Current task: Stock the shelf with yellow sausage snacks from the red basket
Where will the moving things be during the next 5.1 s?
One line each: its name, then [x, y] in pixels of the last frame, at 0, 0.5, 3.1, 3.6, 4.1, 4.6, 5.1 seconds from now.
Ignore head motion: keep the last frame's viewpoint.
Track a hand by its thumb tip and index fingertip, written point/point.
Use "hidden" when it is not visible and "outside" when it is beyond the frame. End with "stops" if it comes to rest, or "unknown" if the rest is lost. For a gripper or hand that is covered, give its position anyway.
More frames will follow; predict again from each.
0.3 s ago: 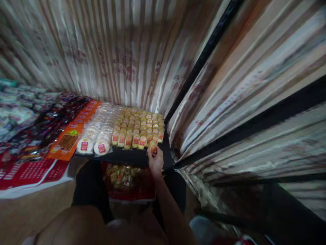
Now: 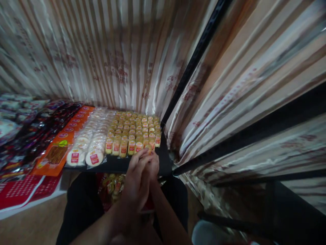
yellow sausage snack with red label: hidden hidden hidden [132, 187] [144, 180] [158, 150] [158, 145]

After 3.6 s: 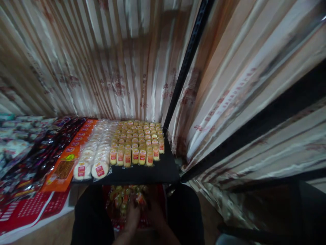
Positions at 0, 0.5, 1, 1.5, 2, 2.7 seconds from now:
yellow sausage snack with red label: [141, 199] [153, 192] [164, 157] [165, 151] stops
left hand: [139, 205]/[141, 197] [148, 202]/[150, 193] [166, 166]/[164, 158] [166, 160]/[164, 153] [162, 162]/[162, 154] [163, 160]/[163, 154]
right hand: [146, 204]/[142, 196] [156, 201]/[154, 191] [166, 166]/[167, 158] [167, 156]/[167, 151] [166, 155]/[165, 150] [163, 158]/[167, 150]

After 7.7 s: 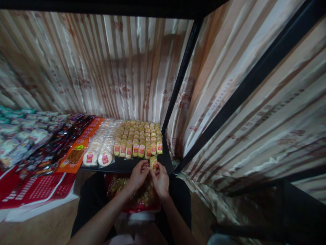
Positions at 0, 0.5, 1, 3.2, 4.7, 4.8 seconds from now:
yellow sausage snack with red label: [153, 164] [157, 152] stops
left hand: [147, 168]/[149, 163] [155, 164]/[157, 157] [153, 166]/[156, 159] unknown
right hand: [153, 167]/[156, 163] [157, 157]/[159, 152] [157, 159]/[157, 155] unknown

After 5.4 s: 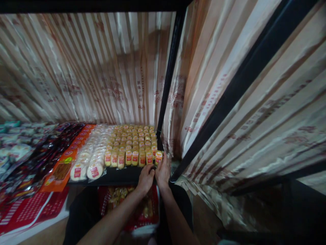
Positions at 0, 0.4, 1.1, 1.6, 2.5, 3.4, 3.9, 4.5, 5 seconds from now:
right hand: [162, 161]/[163, 153] [159, 159]/[161, 152] [157, 163]/[158, 155] [156, 163]/[159, 154] [156, 166]/[161, 157] unknown

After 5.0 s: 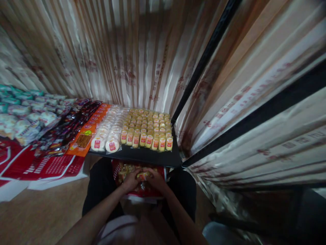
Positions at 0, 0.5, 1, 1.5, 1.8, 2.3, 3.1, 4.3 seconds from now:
yellow sausage snack with red label: [143, 176] [149, 171] [150, 166] [139, 154] [129, 145] [125, 141] stops
left hand: [140, 178]/[143, 170] [148, 176]/[147, 172] [149, 172]/[149, 169] [138, 158]/[138, 155] [126, 153]/[125, 146] [122, 153]/[124, 146] [117, 155]/[123, 148] [113, 157]/[118, 148]
right hand: [148, 177]/[144, 172] [150, 173]/[150, 165] [150, 172]/[150, 166] [141, 158]/[140, 152] [131, 147]/[131, 143] [127, 142]/[127, 139] [127, 145]/[127, 143] [125, 147]/[124, 145]

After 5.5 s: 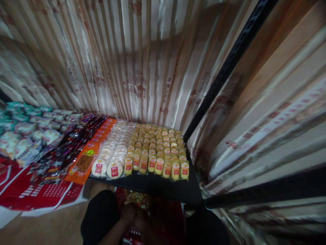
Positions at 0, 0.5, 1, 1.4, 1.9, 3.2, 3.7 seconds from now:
yellow sausage snack with red label: hidden hidden [142, 215] [143, 200] [138, 190] [135, 171] [136, 168]

